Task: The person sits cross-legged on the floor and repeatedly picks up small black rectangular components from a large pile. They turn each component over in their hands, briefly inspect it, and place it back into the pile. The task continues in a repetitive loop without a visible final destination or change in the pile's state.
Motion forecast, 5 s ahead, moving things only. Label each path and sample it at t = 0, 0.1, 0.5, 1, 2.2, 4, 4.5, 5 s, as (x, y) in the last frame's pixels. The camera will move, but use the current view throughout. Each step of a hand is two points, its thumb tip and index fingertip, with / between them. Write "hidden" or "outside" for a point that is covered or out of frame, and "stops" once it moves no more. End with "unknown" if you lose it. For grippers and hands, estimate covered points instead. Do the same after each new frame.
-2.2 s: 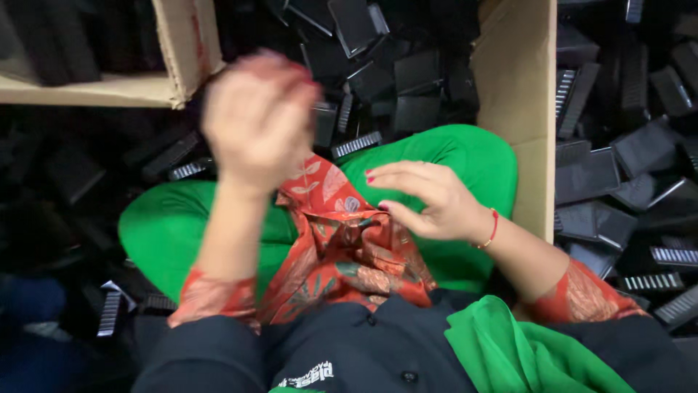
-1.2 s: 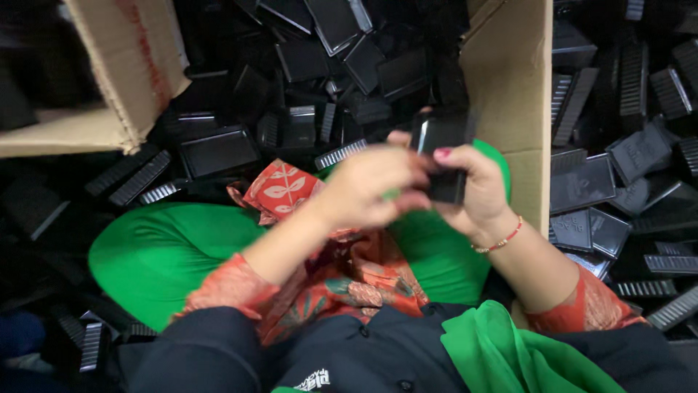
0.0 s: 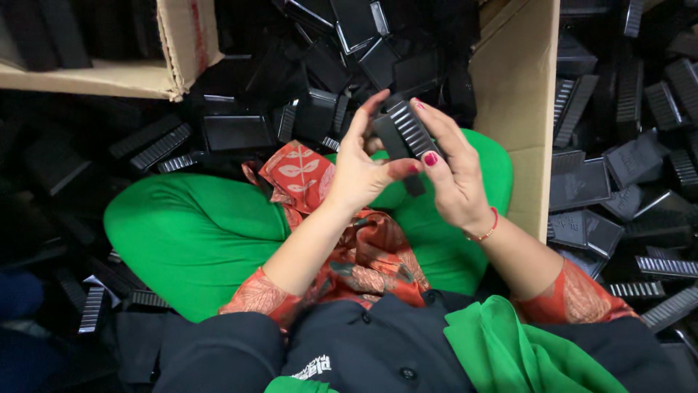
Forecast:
black ribbed plastic case half: (412, 130) (408, 134) (383, 164) (380, 186) (398, 159) hidden hidden hidden
black plastic case half: (395, 151) (392, 152) (370, 170) (368, 197) (380, 166) hidden hidden hidden
left hand: (417, 169)/(386, 92) (412, 168)/(381, 96) (398, 176)/(364, 117) (342, 153)/(343, 156) (387, 169)/(367, 108) (7, 16)/outside (275, 95)/(260, 51) (421, 185)/(431, 176)
right hand: (426, 155)/(418, 108) (422, 159)/(414, 110) (398, 192)/(380, 132) (382, 218)/(362, 164) (412, 181)/(403, 131) (404, 182)/(403, 144) (408, 167)/(405, 149) (437, 139)/(392, 155)

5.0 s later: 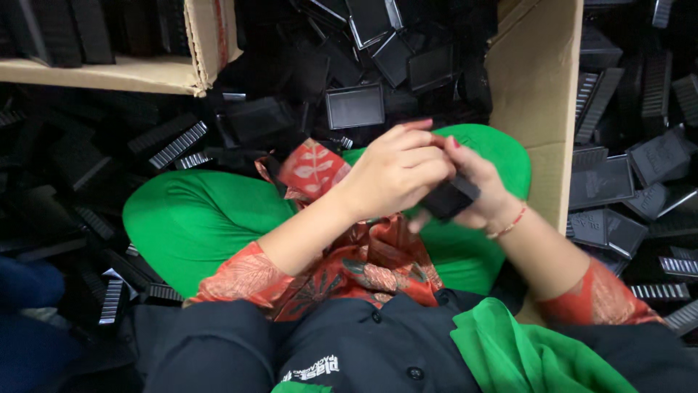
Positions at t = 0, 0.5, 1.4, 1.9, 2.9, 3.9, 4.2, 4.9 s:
black ribbed plastic case half: (445, 190) (451, 133) (430, 133) (412, 150) hidden hidden hidden hidden
black plastic case half: hidden hidden (387, 155) (401, 162) hidden hidden hidden hidden
black ribbed plastic case half: hidden hidden hidden hidden hidden (392, 112) (388, 125) (455, 139)
left hand: (435, 182)/(446, 172) (293, 73)/(299, 50) (407, 188)/(401, 126) (416, 177)/(397, 127) unknown
right hand: (452, 134)/(405, 151) (482, 132)/(431, 111) (429, 174)/(432, 109) (425, 181)/(414, 122) (404, 194)/(393, 166) (408, 177)/(406, 126) (425, 156)/(419, 118) (476, 127)/(442, 111)

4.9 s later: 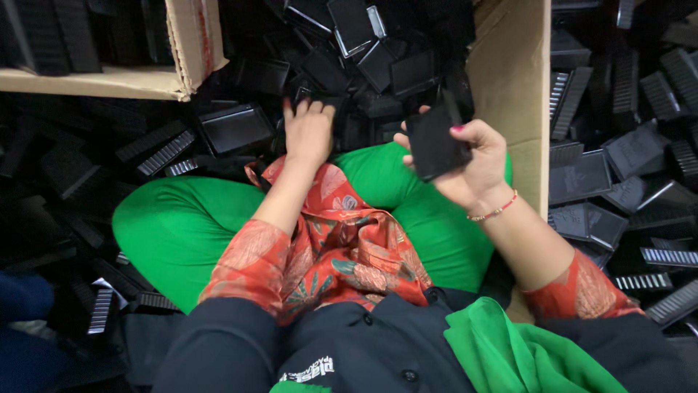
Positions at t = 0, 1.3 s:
black ribbed plastic case half: (437, 139) (405, 150)
black plastic case half: (320, 106) (379, 152)
left hand: (329, 125)/(332, 108) (403, 183)/(379, 107)
right hand: (457, 126)/(424, 111) (413, 177)/(400, 126)

